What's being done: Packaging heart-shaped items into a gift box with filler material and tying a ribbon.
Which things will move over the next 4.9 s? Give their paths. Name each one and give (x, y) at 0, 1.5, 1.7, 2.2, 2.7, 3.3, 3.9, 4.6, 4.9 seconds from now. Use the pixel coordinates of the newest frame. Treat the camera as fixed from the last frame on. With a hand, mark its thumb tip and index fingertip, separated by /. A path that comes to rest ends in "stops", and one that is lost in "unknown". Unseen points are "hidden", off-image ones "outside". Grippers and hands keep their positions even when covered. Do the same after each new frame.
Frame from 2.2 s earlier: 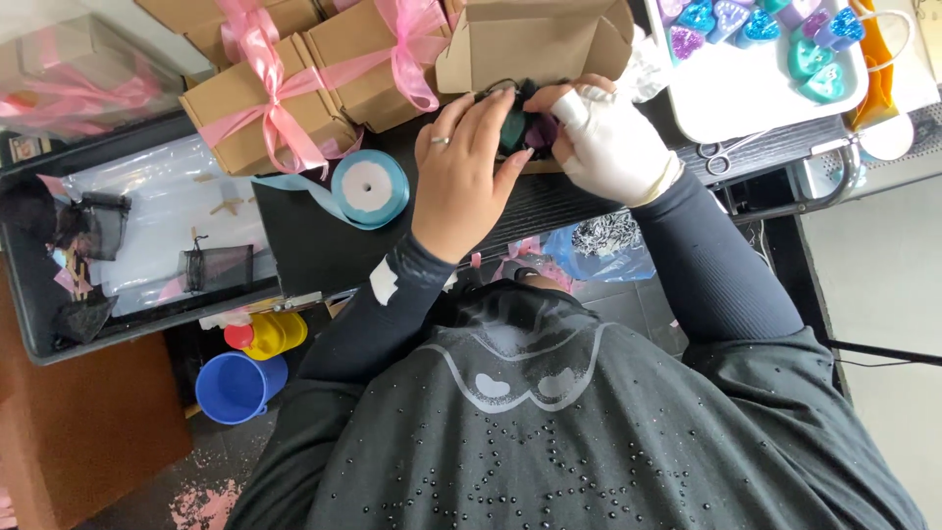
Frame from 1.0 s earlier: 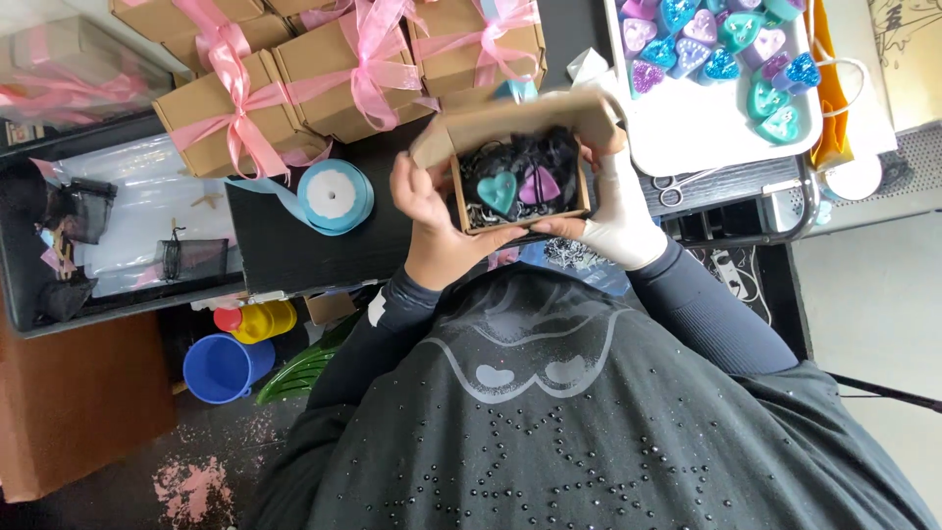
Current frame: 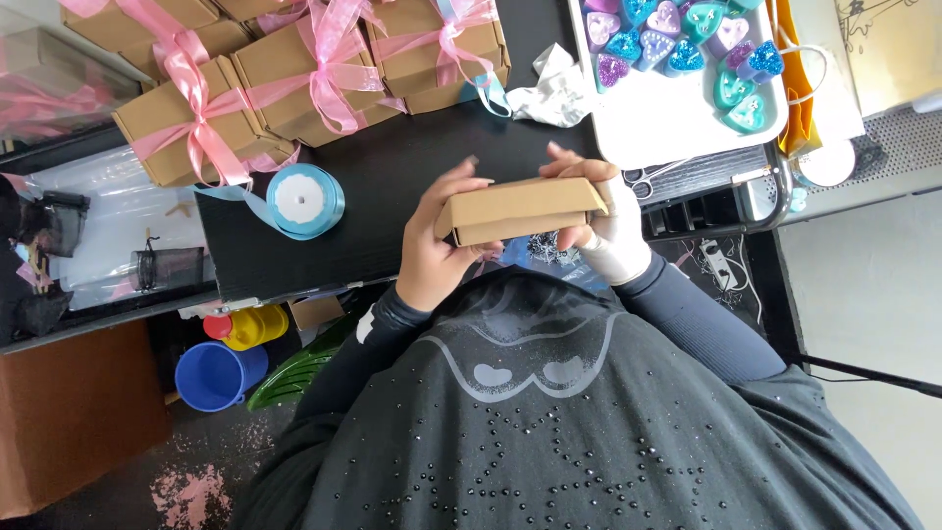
brown cardboard gift box: (520, 211) (513, 222) (504, 204) (473, 171) stops
light blue ribbon spool: (303, 199) (303, 199) (303, 199) (303, 199) (336, 212) (433, 247) (459, 262) (297, 240) (272, 240)
left hand: (506, 244)/(473, 181) (501, 283)/(458, 182) (496, 259)/(449, 154) (400, 211)/(350, 164) (377, 219)/(302, 178) (489, 260)/(443, 230) (487, 264)/(470, 224) (310, 241)/(248, 193) (277, 231)/(249, 213)
right hand: (565, 251)/(567, 169) (551, 273)/(547, 185) (548, 275)/(556, 170) (582, 251)/(578, 242) (529, 250)/(520, 241) (468, 287)/(454, 224) (496, 267)/(487, 224) (661, 204)/(646, 157) (673, 233)/(628, 216)

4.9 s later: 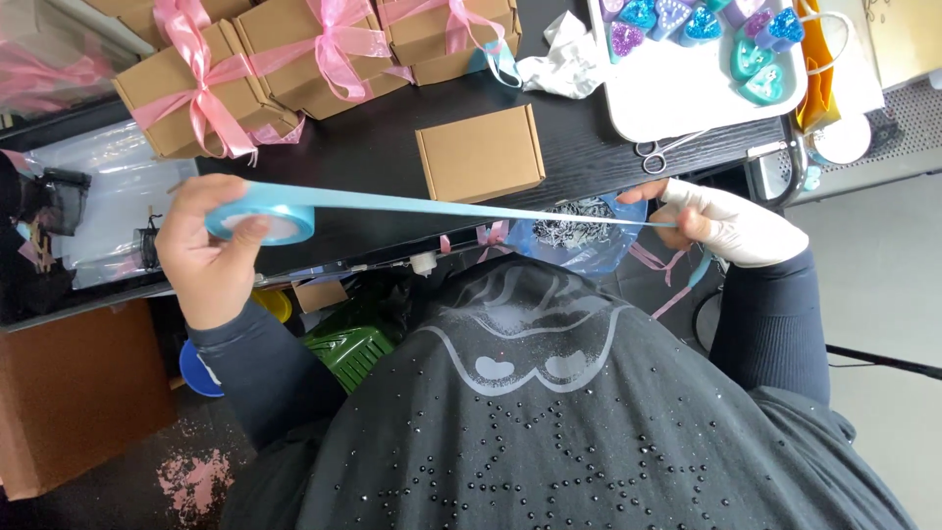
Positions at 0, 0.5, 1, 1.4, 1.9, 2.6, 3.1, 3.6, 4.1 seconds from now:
light blue ribbon spool: (262, 219) (354, 217) (457, 218) (408, 222) (302, 218) (461, 227) (427, 234) (450, 234) (463, 235)
metal scissors: (664, 150) (664, 150) (664, 150) (664, 150) (664, 150) (664, 150) (664, 150) (664, 141) (689, 151)
left hand: (271, 213)/(243, 194) (365, 226)/(369, 208) (475, 240)/(491, 225) (440, 242)/(434, 184) (325, 219)/(300, 190) (468, 252)/(479, 219) (439, 248)/(447, 210) (459, 248)/(460, 208) (469, 249)/(473, 210)
right hand: (678, 218)/(632, 201) (648, 249)/(644, 223) (502, 218)/(473, 177) (571, 201)/(554, 154) (735, 155)/(729, 128) (528, 230)/(498, 171) (593, 198)/(578, 171) (641, 154)/(660, 163) (666, 160)/(679, 176)

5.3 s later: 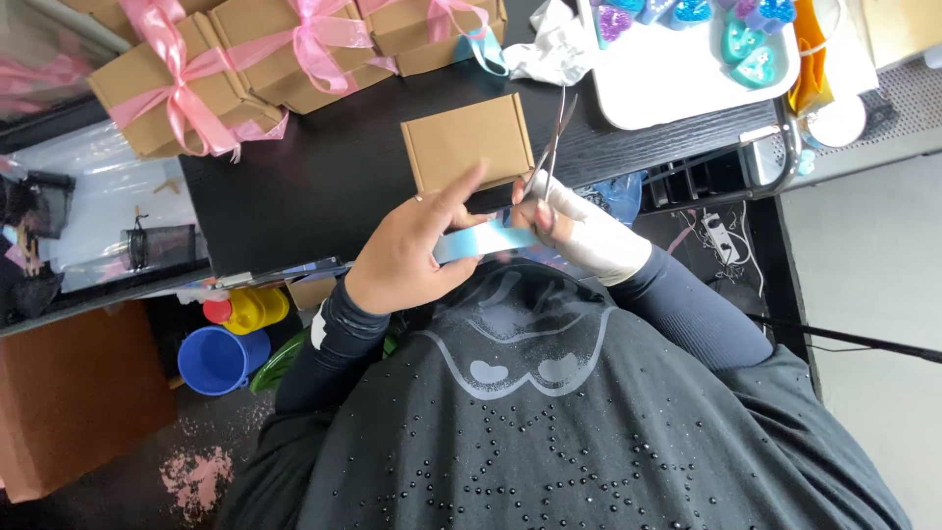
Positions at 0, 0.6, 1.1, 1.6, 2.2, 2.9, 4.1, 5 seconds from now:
light blue ribbon spool: (471, 244) (476, 296) (481, 294) (483, 254) (471, 287) (466, 258) (483, 280) (481, 277)
metal scissors: (552, 150) (559, 125) (620, 97) (663, 89) (596, 71) (517, 233) (508, 243) (512, 244)
left hand: (479, 259)/(483, 175) (462, 321)/(491, 205) (481, 300)/(488, 194) (493, 270)/(508, 223) (466, 294)/(503, 242) (480, 298)/(478, 178) (478, 332)/(501, 187) (490, 318)/(506, 191)
right hand: (545, 217)/(515, 201) (547, 201)/(520, 185) (597, 188)/(563, 161) (636, 197)/(578, 167) (569, 139)/(560, 136) (558, 269)/(587, 235) (547, 286)/(563, 249) (546, 280)/(570, 258)

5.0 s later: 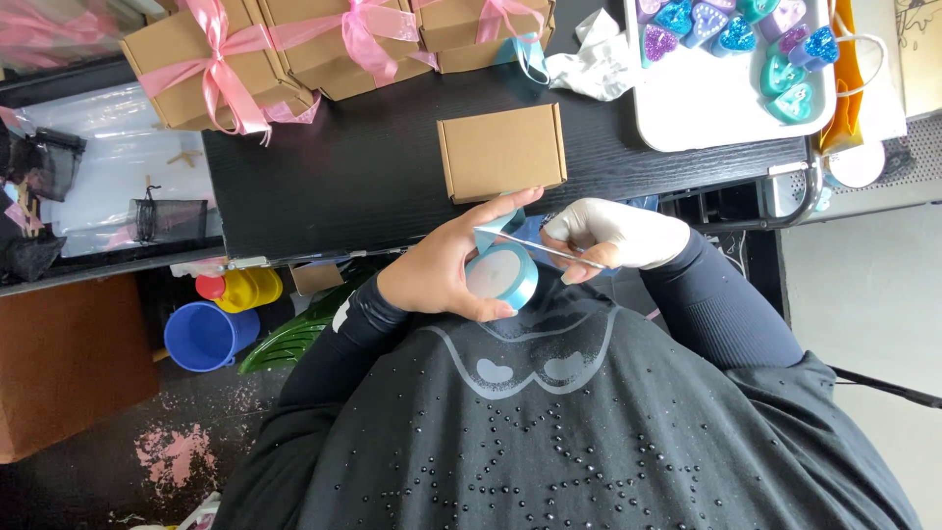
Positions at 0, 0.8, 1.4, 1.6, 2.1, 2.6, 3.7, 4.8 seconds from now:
light blue ribbon spool: (500, 277) (494, 274) (498, 279) (497, 278) (500, 280) (502, 286) (408, 323) (199, 217)
metal scissors: (536, 246) (537, 246) (547, 242) (546, 241) (538, 229) (553, 205) (590, 137) (548, 160)
length of light blue ribbon: hidden hidden hidden hidden hidden (529, 237) (462, 234) (450, 280)
left hand: (507, 319)/(533, 192) (501, 314)/(533, 201) (504, 316)/(540, 205) (501, 318)/(537, 207) (502, 316)/(540, 208) (506, 319)/(542, 213) (400, 347)/(460, 233) (237, 220)/(176, 153)
right hand: (564, 284)/(588, 264) (567, 278)/(592, 266) (582, 270)/(589, 269) (577, 273)/(579, 270) (580, 259)/(581, 267) (589, 252)/(595, 260) (594, 161)/(612, 141) (484, 279)/(471, 234)

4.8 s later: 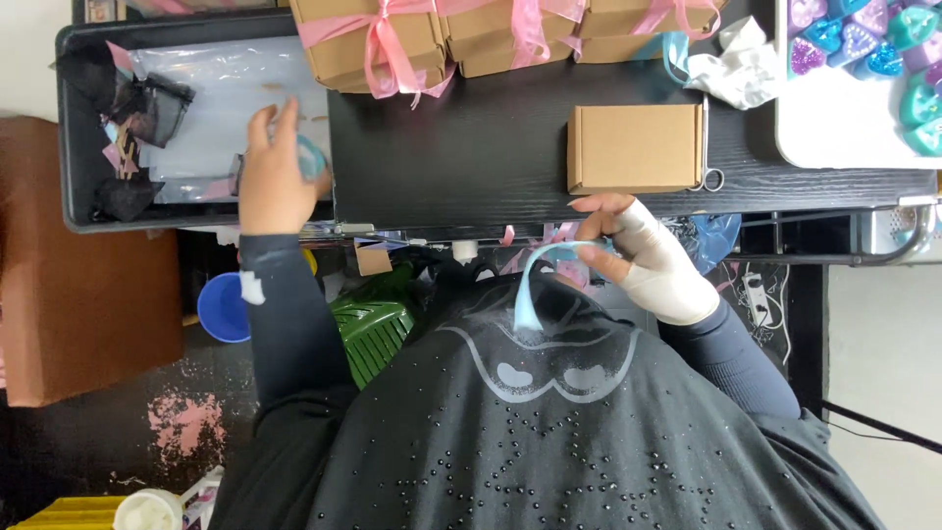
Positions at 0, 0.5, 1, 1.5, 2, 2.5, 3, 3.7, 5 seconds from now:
brown cardboard gift box: (636, 147) (636, 147) (636, 147) (636, 147) (636, 147) (636, 147) (609, 125) (589, 194) (605, 119)
light blue ribbon spool: (303, 159) (318, 136) stops
length of light blue ribbon: (548, 253) (561, 239) (561, 244) (515, 219) (602, 224) (586, 206) (558, 223) (529, 259) (644, 161)
left hand: (323, 172)/(285, 95) (348, 167)/(331, 112) (558, 248)/(552, 269) (352, 207)/(358, 202) (600, 223)/(595, 216) (467, 214)/(461, 223) (507, 229)/(524, 219) (560, 195)/(567, 194) (682, 169)/(745, 82)
right hand: (583, 256)/(577, 209) (560, 266)/(557, 204) (581, 240)/(590, 209) (670, 237)/(675, 224) (620, 236)/(610, 231) (681, 252)/(681, 196) (616, 187)/(628, 83) (717, 165)/(646, 104) (699, 168)/(729, 88)

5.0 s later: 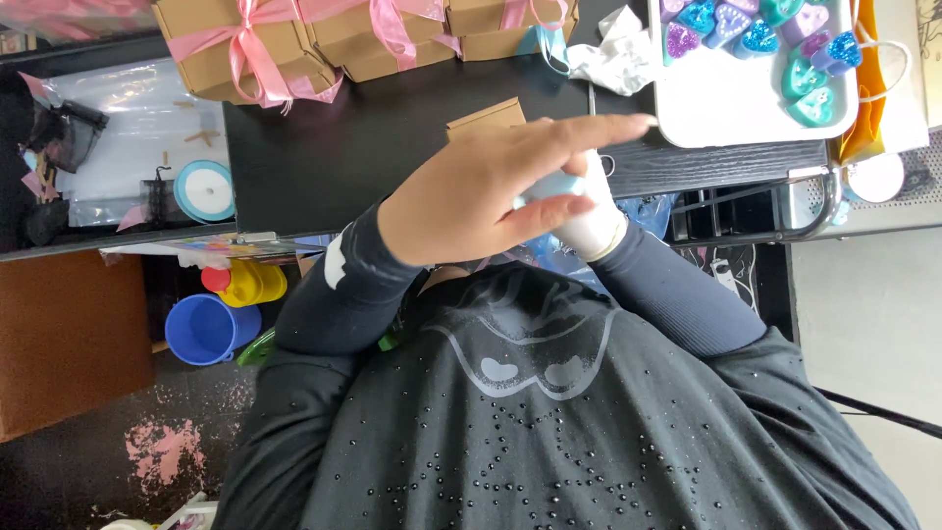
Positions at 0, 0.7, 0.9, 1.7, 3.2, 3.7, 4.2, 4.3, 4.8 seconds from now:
brown cardboard gift box: (497, 155) (503, 156) (501, 155) (475, 164) (469, 167) (509, 163) (524, 162) (528, 163) (520, 174)
length of light blue ribbon: (551, 187) (574, 151) (589, 155) (579, 189) (485, 197) (485, 185) (506, 182) (509, 184) (510, 197)
left hand: (579, 197)/(618, 114) (525, 229)/(540, 123) (521, 227)/(543, 143) (495, 238)/(513, 167) (487, 169)/(489, 109) (472, 166)/(471, 125) (475, 161)/(469, 111) (479, 162)/(473, 114) (478, 173)/(478, 138)
right hand: (611, 187)/(630, 108) (620, 111)/(593, 114) (643, 112)/(623, 111) (695, 181)/(714, 181) (505, 159)/(492, 99) (512, 146)/(512, 124) (537, 187)/(562, 199) (543, 188)/(563, 201) (545, 204)/(571, 214)

